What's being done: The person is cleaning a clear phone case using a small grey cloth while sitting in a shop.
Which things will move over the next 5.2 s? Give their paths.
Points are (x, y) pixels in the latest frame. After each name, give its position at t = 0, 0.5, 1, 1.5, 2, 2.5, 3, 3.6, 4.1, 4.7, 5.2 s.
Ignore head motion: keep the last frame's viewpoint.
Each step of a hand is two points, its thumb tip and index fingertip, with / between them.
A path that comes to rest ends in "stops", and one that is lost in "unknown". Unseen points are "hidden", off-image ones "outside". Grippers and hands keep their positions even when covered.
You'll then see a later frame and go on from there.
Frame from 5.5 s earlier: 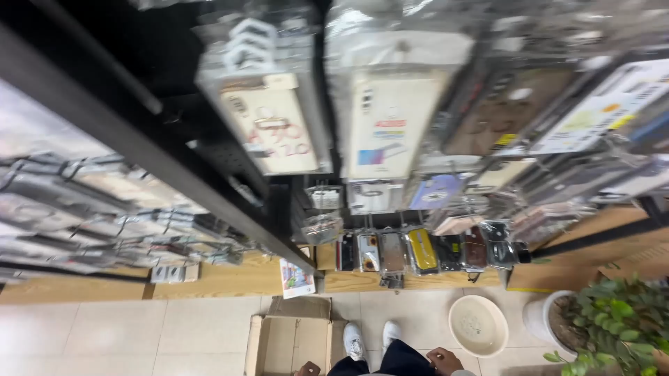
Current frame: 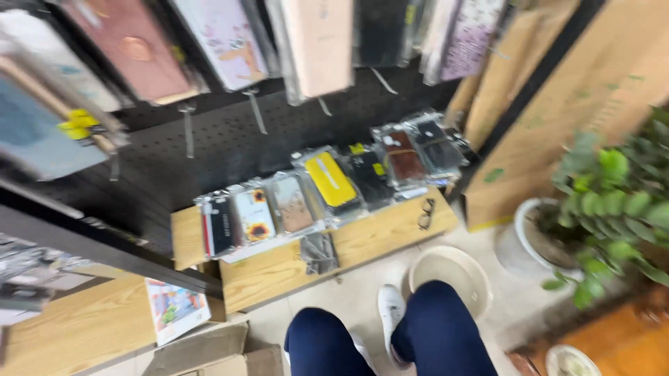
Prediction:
small grey cloth: (319, 253) (319, 253) (319, 253) (319, 253) (319, 253) (319, 253) (334, 255) (359, 258) (341, 251) (346, 249) (350, 245)

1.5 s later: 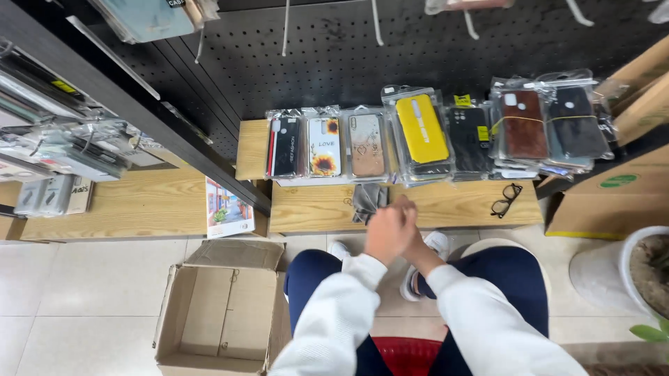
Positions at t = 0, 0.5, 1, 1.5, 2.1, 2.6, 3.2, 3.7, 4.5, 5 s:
small grey cloth: (369, 202) (369, 202) (369, 202) (390, 211) (427, 229) (410, 215) (414, 215) (422, 212) (416, 215) (404, 208)
left hand: (413, 212)/(405, 220) (432, 219)/(415, 219) (433, 226)/(421, 227) (380, 197)/(385, 184) (435, 223)/(423, 217) (390, 200)/(393, 202) (410, 213)/(396, 182) (422, 217)/(411, 182) (406, 208)/(406, 188) (398, 198)/(396, 192)
right hand: (381, 242)/(383, 238) (370, 235)/(367, 228) (374, 217)/(374, 212) (383, 205)/(379, 208) (447, 205)/(445, 196) (421, 221)/(426, 178) (434, 206)/(430, 198) (437, 219)/(448, 184) (446, 200)/(450, 183) (435, 204)/(435, 192)

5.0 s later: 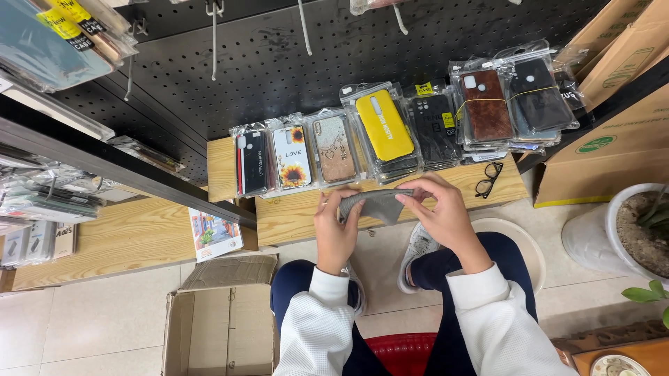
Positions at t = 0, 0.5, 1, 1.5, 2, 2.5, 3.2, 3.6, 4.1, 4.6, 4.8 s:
small grey cloth: (378, 205) (385, 207) (388, 213) (374, 215) (375, 206) (389, 210) (389, 205) (382, 238) (376, 220) (379, 213) (381, 212)
black phone case with red and white stripe in clear wrap: (252, 162) (252, 162) (252, 162) (252, 162) (252, 162) (252, 162) (252, 162) (252, 162) (252, 162) (249, 164) (253, 177)
left hand: (363, 199)/(360, 194) (360, 198)/(357, 196) (390, 218)/(380, 207) (374, 206)/(374, 221) (359, 187)/(363, 198) (365, 208)/(380, 216) (372, 203)/(365, 190) (375, 216)/(367, 203) (272, 168)/(240, 179) (246, 170)/(235, 173) (251, 181)/(247, 180)
right hand: (402, 199)/(400, 187) (414, 186)/(412, 173) (395, 204)/(397, 181) (382, 212)/(378, 192) (394, 202)/(384, 188) (413, 192)/(408, 193) (412, 189)/(411, 170) (379, 242)/(378, 227) (375, 215)/(366, 206) (384, 208)/(377, 194) (382, 210)/(379, 199)

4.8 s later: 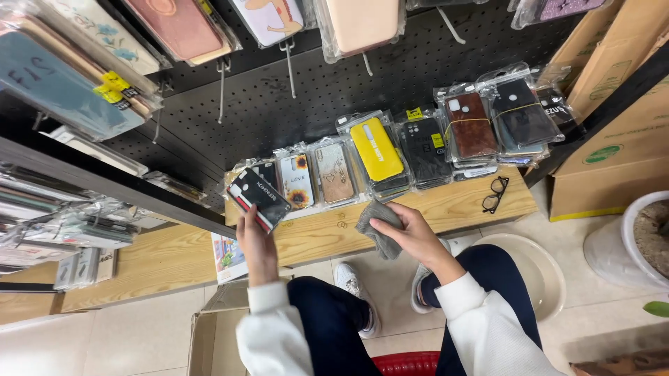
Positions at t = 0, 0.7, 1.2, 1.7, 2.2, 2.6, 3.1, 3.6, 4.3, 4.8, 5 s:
small grey cloth: (379, 228) (377, 231) (375, 233) (378, 227) (388, 219) (389, 211) (381, 221) (374, 232) (384, 217) stops
black phone case with red and white stripe in clear wrap: (258, 198) (344, 217) (336, 217) (345, 219) (348, 220) (351, 220) (346, 220) (349, 220) (340, 221) (347, 222) (353, 223)
left hand: (256, 203)/(253, 202) (346, 227)/(354, 210) (344, 225)/(351, 211) (346, 224)/(351, 208) (353, 226)/(357, 207) (356, 229)/(360, 210) (353, 225)/(357, 205) (342, 228)/(350, 213) (337, 225)/(351, 215) (349, 228)/(364, 209) (355, 229)/(369, 210)
right hand: (368, 223)/(367, 213) (363, 231)/(363, 228) (363, 233)/(361, 230) (365, 227)/(367, 224) (376, 216)/(375, 215) (376, 210)/(375, 208) (368, 221)/(367, 218) (361, 234)/(360, 228) (371, 219)/(371, 216) stops

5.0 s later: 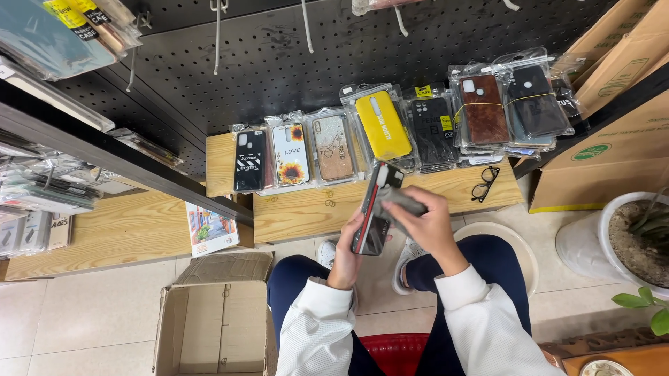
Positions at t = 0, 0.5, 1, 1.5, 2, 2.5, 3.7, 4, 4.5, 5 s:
left hand: (362, 213)/(375, 193) (359, 210)/(377, 198) (358, 212)/(378, 201) (356, 207)/(373, 191) (347, 215)/(351, 189) (351, 217)/(364, 200) (363, 220)/(373, 189) (358, 219)/(366, 190) (360, 218)/(370, 191) (349, 209)/(374, 194)
right hand: (385, 205)/(384, 200) (379, 205)/(380, 197) (374, 206)/(378, 200) (381, 201)/(382, 195) (382, 201)/(383, 195) (389, 188)/(393, 186) (395, 188)/(397, 185) (378, 201)/(384, 196) (377, 204)/(379, 197) (383, 194)/(383, 190)

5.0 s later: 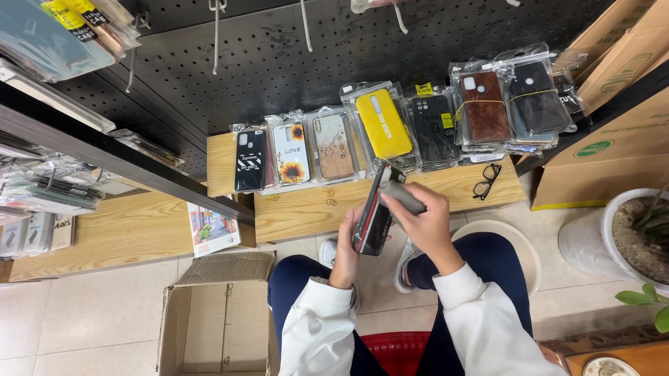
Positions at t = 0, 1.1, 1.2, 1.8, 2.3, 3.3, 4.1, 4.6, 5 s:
small grey cloth: (401, 196) (399, 199) (412, 193) (408, 190) (380, 215) (376, 223) (403, 198) (417, 191) (393, 211)
black phone case with red and white stripe in clear wrap: (377, 209) (379, 210) (383, 216) (383, 214) (367, 203) (345, 199) (366, 205) (384, 213) (379, 209)
left hand: (349, 208)/(373, 193) (345, 204)/(379, 196) (354, 206)/(385, 199) (361, 209)/(380, 196) (339, 204)/(360, 186) (326, 205)/(327, 183) (343, 208)/(351, 187) (365, 216)/(387, 197) (348, 208)/(376, 195)
right hand: (383, 192)/(382, 188) (377, 195)/(382, 190) (393, 187)/(397, 184) (392, 186)/(394, 181) (363, 215)/(364, 206) (361, 227)/(361, 221) (382, 198)/(386, 194) (399, 180)/(402, 180) (368, 211)/(373, 206)

